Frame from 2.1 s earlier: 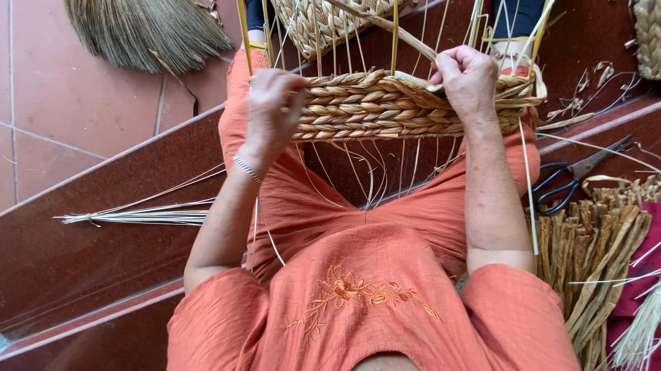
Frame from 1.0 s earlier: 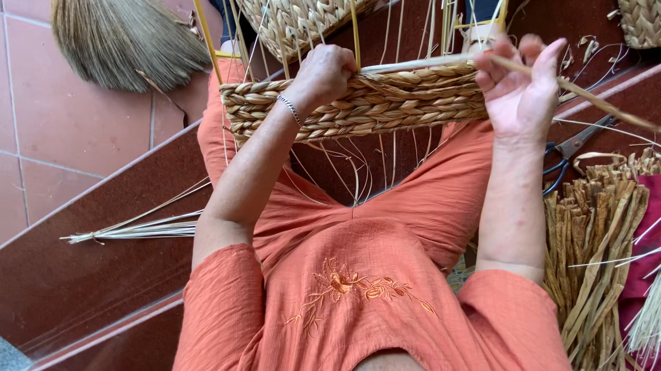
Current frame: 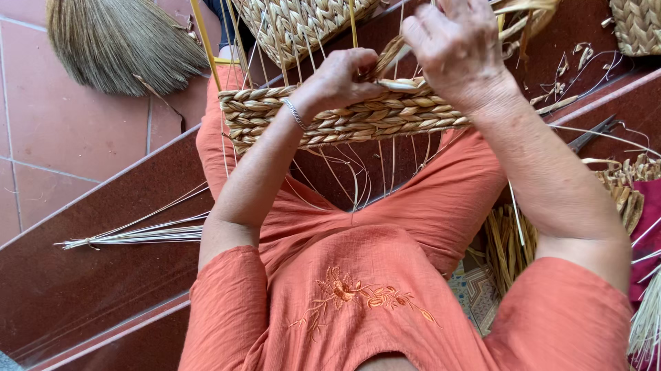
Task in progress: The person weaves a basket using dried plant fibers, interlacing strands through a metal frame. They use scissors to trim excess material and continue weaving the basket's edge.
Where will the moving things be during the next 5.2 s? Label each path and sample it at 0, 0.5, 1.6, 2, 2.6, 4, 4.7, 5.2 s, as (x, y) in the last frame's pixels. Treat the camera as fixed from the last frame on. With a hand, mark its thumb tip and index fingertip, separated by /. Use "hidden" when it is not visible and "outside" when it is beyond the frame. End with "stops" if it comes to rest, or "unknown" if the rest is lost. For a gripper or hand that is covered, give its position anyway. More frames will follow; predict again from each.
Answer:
partly woven basket on yellow metal frame: (356, 108) (358, 111) (359, 107) (363, 108) (361, 108) (358, 115) (353, 133) (384, 241)
thick tan dried fiber strand: (444, 26) (452, 56) (462, 85) (467, 80) (491, 44) (456, 106) (530, 209) (530, 209)
long thin pale cane strip: hidden hidden (300, 38) (363, 28) hidden (469, 40) outside outside
left hand: (383, 91)/(373, 82) (371, 88)/(368, 76) (301, 8)/(329, 46) (370, 60)/(364, 31) (379, 74)/(396, 56) (381, 45)/(391, 40) (408, 45)/(406, 44) outside
right hand: (419, 36)/(426, 40) (400, 78)/(415, 62) (518, 105)/(523, 110) (464, 95)/(474, 77) (451, 35)/(464, 39) (471, 112)/(476, 115) outside outside

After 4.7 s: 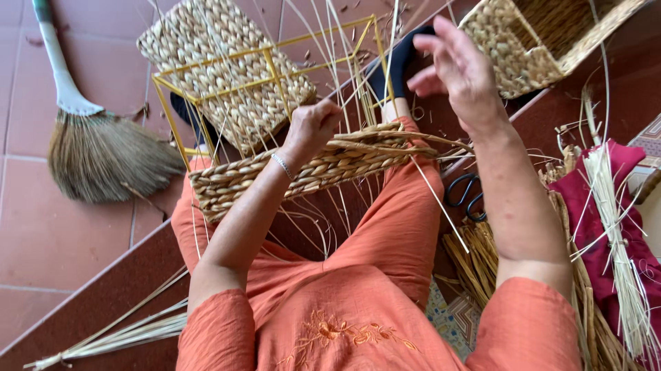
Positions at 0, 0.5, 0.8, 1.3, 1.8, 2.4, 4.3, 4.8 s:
partly woven basket on yellow metal frame: (305, 170) (305, 184) stops
long thin pale cane strip: (336, 62) (411, 3) outside outside outside outside hidden hidden
left hand: (338, 114)/(337, 114) (354, 63)/(351, 40) outside outside outside outside unknown
right hand: (444, 53)/(439, 28) outside outside outside outside outside unknown

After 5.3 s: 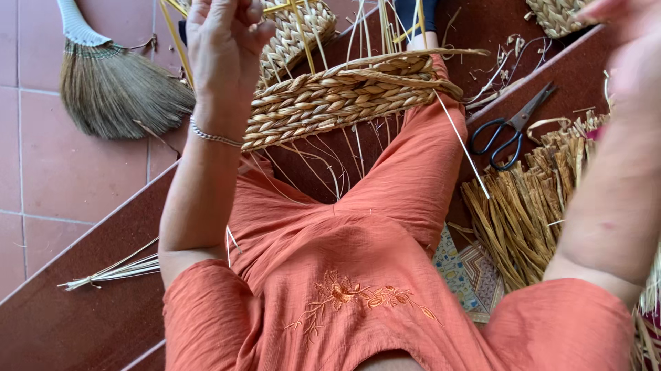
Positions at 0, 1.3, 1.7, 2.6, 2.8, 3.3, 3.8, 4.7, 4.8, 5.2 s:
partly woven basket on yellow metal frame: (330, 101) (330, 101) (313, 83) (310, 97) (305, 92) (302, 92) (302, 102) stops
thick tan dried fiber strand: (408, 81) (408, 81) (408, 81) (389, 70) (370, 39) (389, 37) (396, 44) (394, 55) (393, 53) (406, 54)
left hand: outside (349, 9)/outside (286, 54)/(284, 38) (320, 52)/(310, 47) (336, 58)/(331, 48) (316, 71)/(312, 68) (318, 63)/(306, 32) (350, 75)/(334, 73) (354, 65)/(335, 68) (333, 68)/(328, 65)
right hand: (563, 10)/outside (463, 143)/(453, 132) (537, 169)/(537, 174) (449, 86)/(446, 87) (378, 49)/(375, 47) (333, 67)/(344, 64) (358, 65)/(362, 61) (363, 40)/(368, 37) (362, 46)/(369, 48) (349, 61)/(367, 51)

